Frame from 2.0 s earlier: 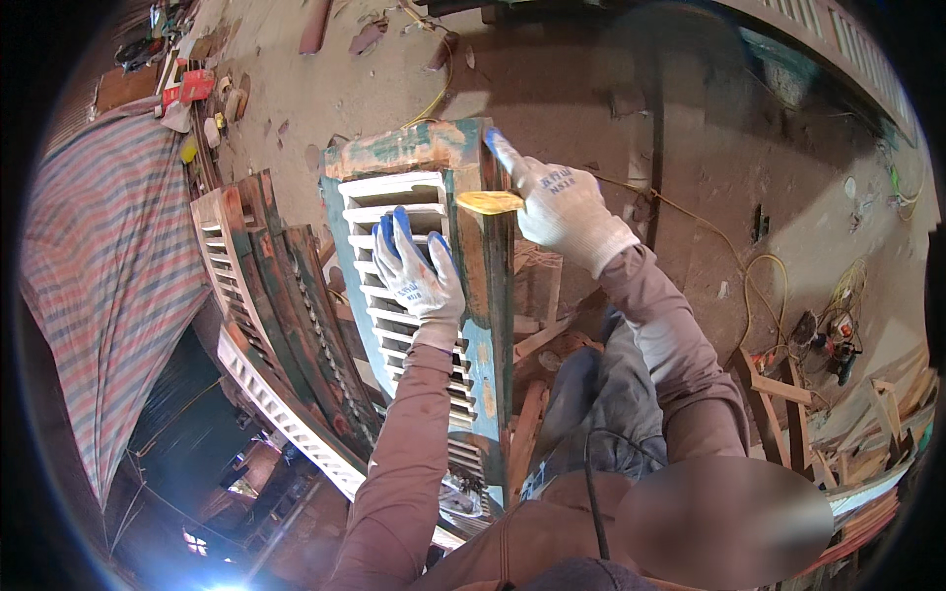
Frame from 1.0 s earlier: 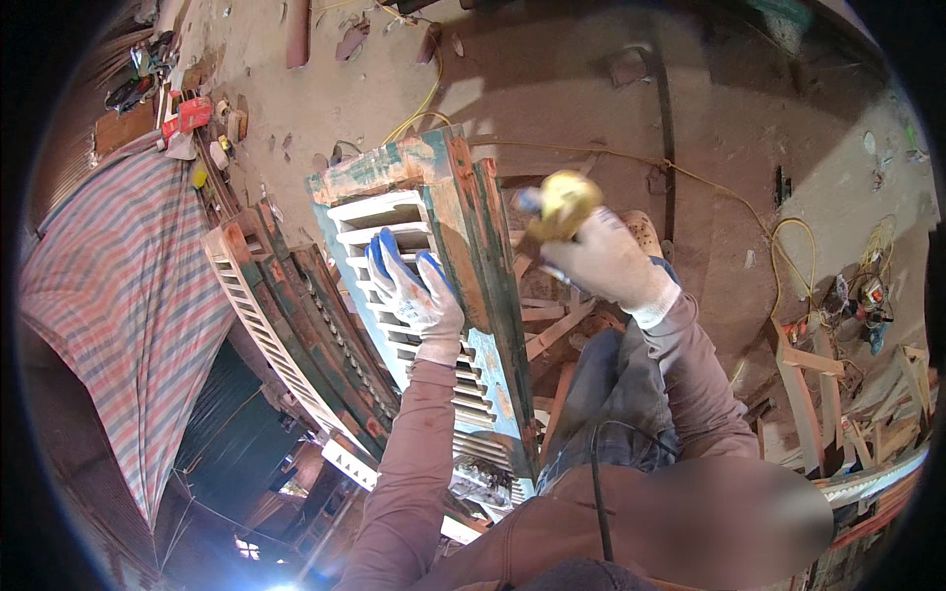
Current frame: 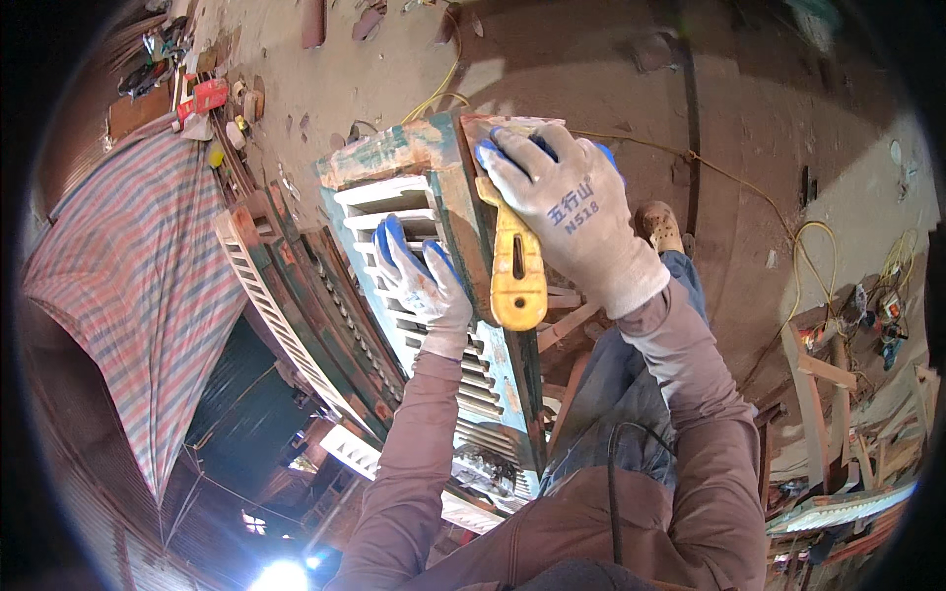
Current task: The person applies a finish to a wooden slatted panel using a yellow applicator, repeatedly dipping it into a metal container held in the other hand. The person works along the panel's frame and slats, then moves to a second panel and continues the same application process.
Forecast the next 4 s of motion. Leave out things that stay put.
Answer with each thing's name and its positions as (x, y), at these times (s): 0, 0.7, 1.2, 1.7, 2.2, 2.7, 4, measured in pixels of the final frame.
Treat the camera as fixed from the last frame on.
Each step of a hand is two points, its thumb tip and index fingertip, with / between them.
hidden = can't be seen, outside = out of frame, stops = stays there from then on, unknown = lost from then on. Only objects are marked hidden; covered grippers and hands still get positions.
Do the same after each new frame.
yellow-handled putty knife: (513, 229) (659, 284) (442, 346) (449, 459) (531, 470) (553, 470) (516, 457)
left hand: (429, 244)/(390, 221) (487, 243)/(446, 224) (576, 434)/(568, 426) (544, 431)/(555, 421) (587, 426)/(589, 417) (603, 444)/(607, 433) (605, 455)/(610, 451)
right hand: (515, 190)/(492, 150) (636, 294)/(626, 258) (466, 356)/(442, 337) (468, 478)/(453, 440) (527, 468)/(519, 471) (549, 468)/(543, 468) (538, 458)/(524, 460)

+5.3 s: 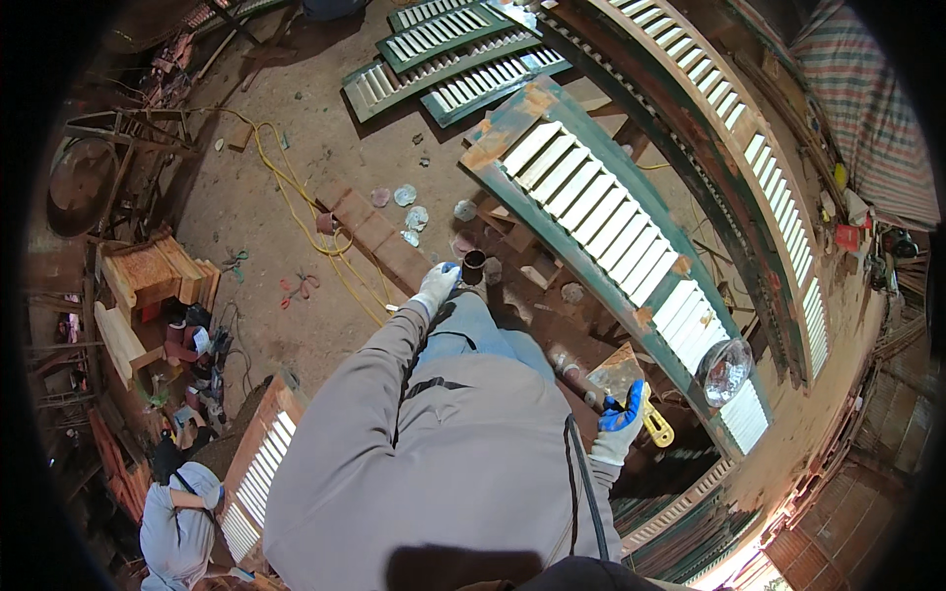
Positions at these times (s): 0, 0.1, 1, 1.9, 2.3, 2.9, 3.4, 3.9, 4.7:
yellow-handled putty knife: (639, 399) (644, 390) (463, 313) (423, 206) (414, 204) (421, 141) (402, 150) (405, 138) (408, 145)
left hand: (456, 270)/(456, 271) (443, 278)/(442, 282) (565, 193)/(594, 191) (575, 190)/(600, 190) (573, 192)/(598, 190) (582, 196)/(606, 191) (580, 197)/(606, 189) (580, 200)/(606, 194) (574, 204)/(603, 196)
right hand: (632, 393)/(638, 380) (641, 384)/(645, 372) (461, 297)/(474, 297) (438, 196)/(447, 192) (425, 189)/(433, 189) (436, 147)/(443, 159) (418, 154)/(424, 169) (423, 145)/(438, 158) (425, 149)/(442, 160)

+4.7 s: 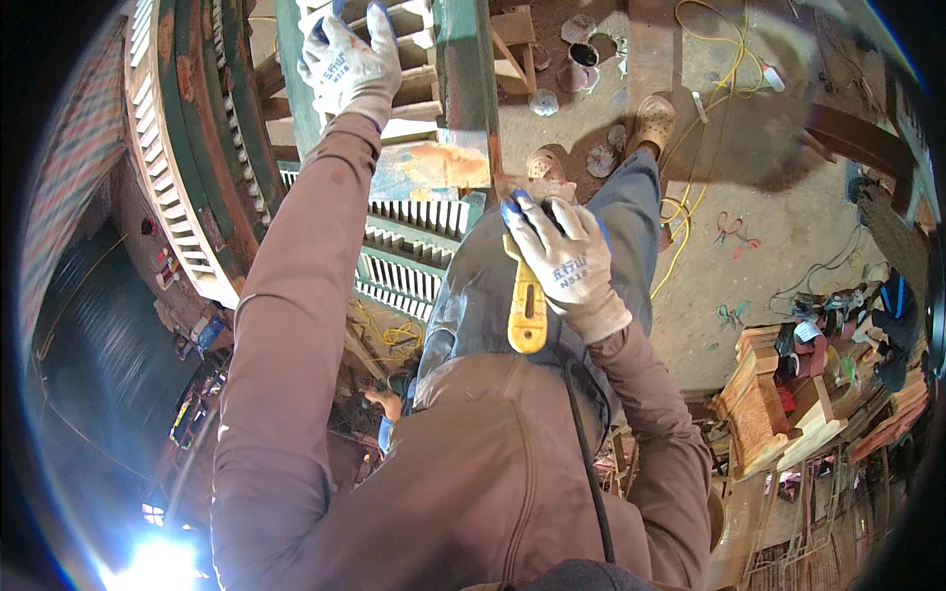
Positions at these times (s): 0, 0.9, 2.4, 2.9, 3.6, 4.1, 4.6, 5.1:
yellow-handled putty knife: (528, 269) (531, 294) (559, 211) (559, 202) (554, 249) (557, 254) (565, 242) (624, 233)
right hand: (515, 239)/(511, 207) (515, 260)/(515, 232) (526, 200)/(531, 169) (533, 198)/(532, 165) (540, 238)/(539, 195) (533, 237)/(538, 205) (543, 233)/(547, 197) (598, 224)/(598, 192)

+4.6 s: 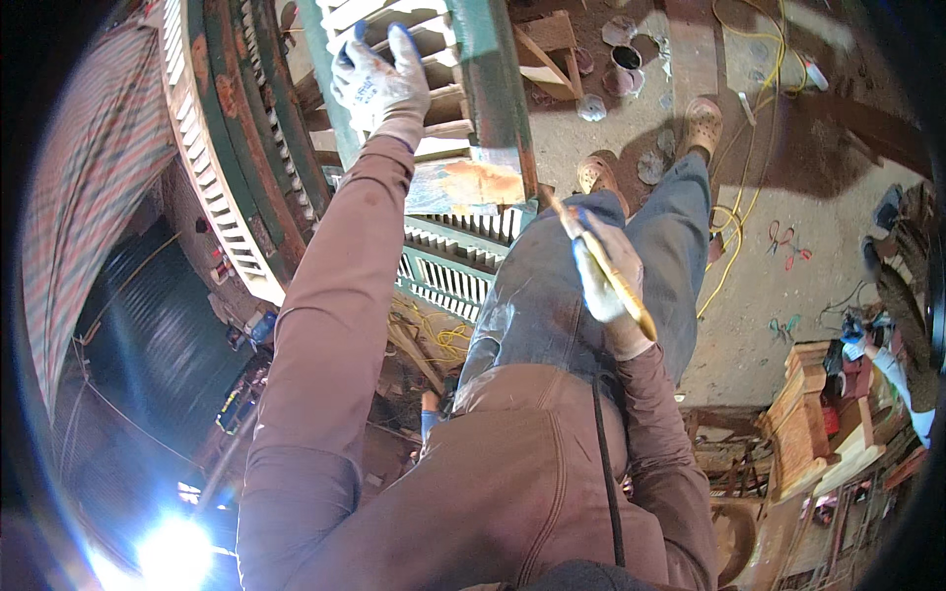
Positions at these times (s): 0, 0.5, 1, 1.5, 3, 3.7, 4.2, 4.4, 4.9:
yellow-handled putty knife: (599, 260) (656, 252) (751, 261) (787, 32) outside outside (580, 14) (596, 81) outside
metal bowl of wood filler: hidden hidden hidden hidden outside (481, 87) (414, 270) (411, 277) (412, 278)
left hand: (400, 32)/(356, 30) (421, 33)/(370, 25) (567, 201)/(524, 142) (642, 123)/(566, 64) (522, 45)/outside (441, 169)/(452, 134) (412, 332)/(413, 307) (412, 338)/(416, 308) (417, 340)/(416, 311)
right hand: (577, 250)/(581, 214) (629, 243)/(631, 209) (729, 239)/(722, 199) (764, 24)/outside outside outside outside (583, 57)/(544, 46) outside

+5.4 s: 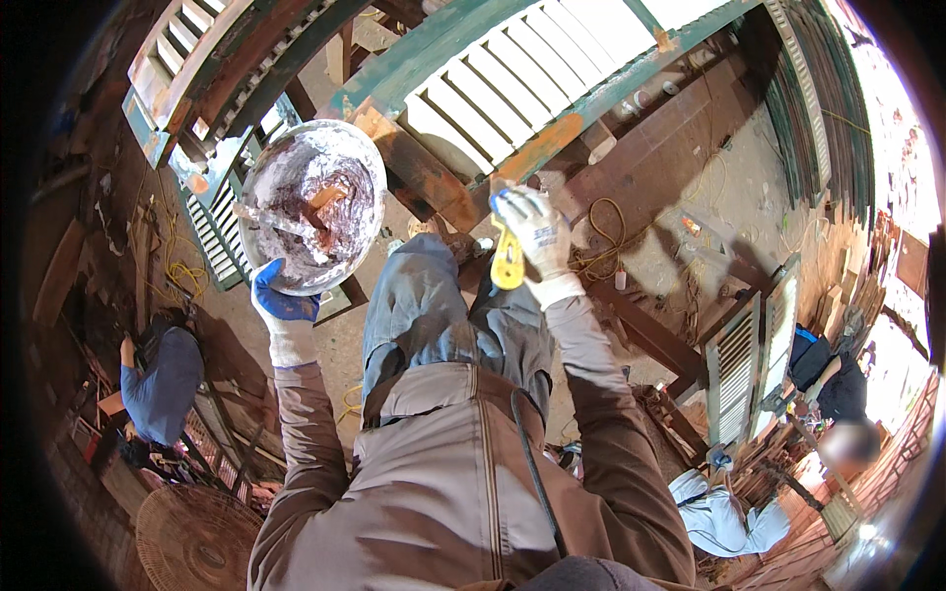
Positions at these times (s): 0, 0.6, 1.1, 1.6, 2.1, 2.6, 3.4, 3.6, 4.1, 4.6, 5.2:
yellow-handled putty knife: (508, 241) (664, 135) (622, 131) (615, 140) (657, 87) (588, 150) (638, 125) (710, 81) (691, 101) (723, 55) (708, 68)
metal bowl of wood filler: (312, 207) (319, 188) (375, 116) (378, 105) (380, 108) (399, 94) (380, 114) (369, 122) (365, 122) (369, 120) (365, 136)
left hand: (274, 264)/(280, 240) (285, 242)/(296, 216) (339, 170)/(344, 144) (349, 153)/(356, 137) (348, 162)/(355, 152) (368, 142)/(382, 132) (350, 162)/(363, 152) (344, 169)/(353, 160) (343, 168)/(347, 162) (342, 173)/(346, 167) (341, 186)/(342, 183)
right hand: (513, 221)/(499, 199) (657, 116)/(671, 103) (638, 123)/(641, 102) (624, 124)/(614, 105) (654, 82)/(651, 69) (588, 170)/(586, 124) (636, 117)/(635, 102) (703, 74)/(711, 62) (686, 97)/(693, 78) (703, 49)/(703, 43) (705, 63)/(702, 49)

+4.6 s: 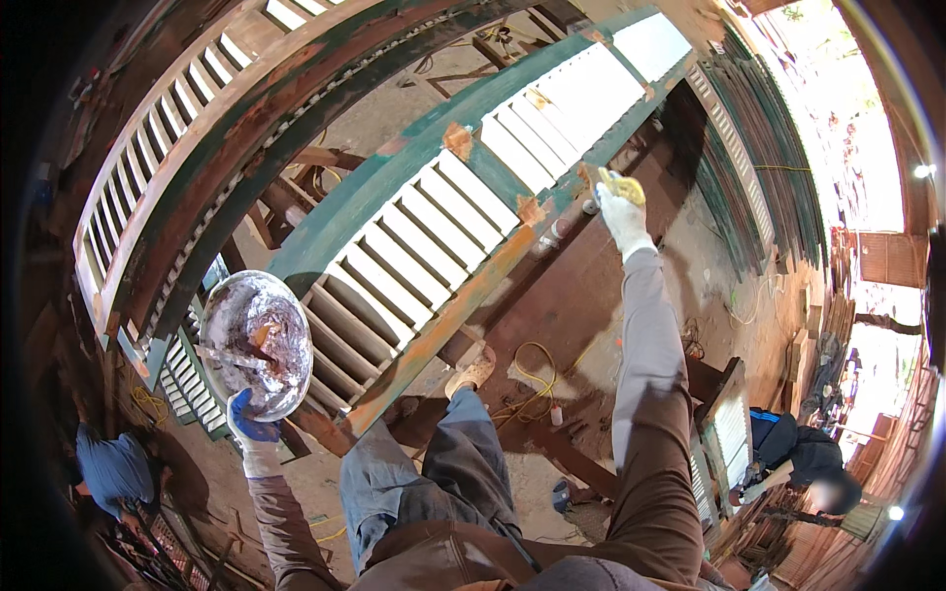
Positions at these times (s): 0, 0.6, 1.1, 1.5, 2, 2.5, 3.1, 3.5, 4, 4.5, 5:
yellow-handled putty knife: (612, 183) (588, 215) (577, 207) (551, 270) (594, 203) (585, 253) (615, 228) (620, 297) (535, 268) (582, 302) (657, 243)
metal bowl of wood filler: (256, 346) (258, 355) (254, 351) (258, 342) (233, 354) (266, 316) (374, 268) (421, 292) (344, 409) (257, 459) (341, 258)
left hand: (241, 400)/(245, 393) (246, 405)/(247, 402) (242, 400)/(244, 396) (246, 394)/(250, 390) (224, 394)/(228, 379) (265, 361)/(275, 346) (324, 310)/(329, 304) (419, 349)/(413, 336) (352, 465)/(357, 455) (293, 488)/(287, 469) (367, 310)/(358, 287)
right hand: (587, 184)/(588, 174) (585, 210)/(581, 191) (565, 207)/(560, 191) (529, 269)/(525, 253) (584, 197)/(584, 187) (570, 242)/(568, 232) (610, 215)/(594, 205) (620, 281)/(603, 270) (513, 263)/(495, 248) (569, 292)/(548, 282) (643, 234)/(637, 226)

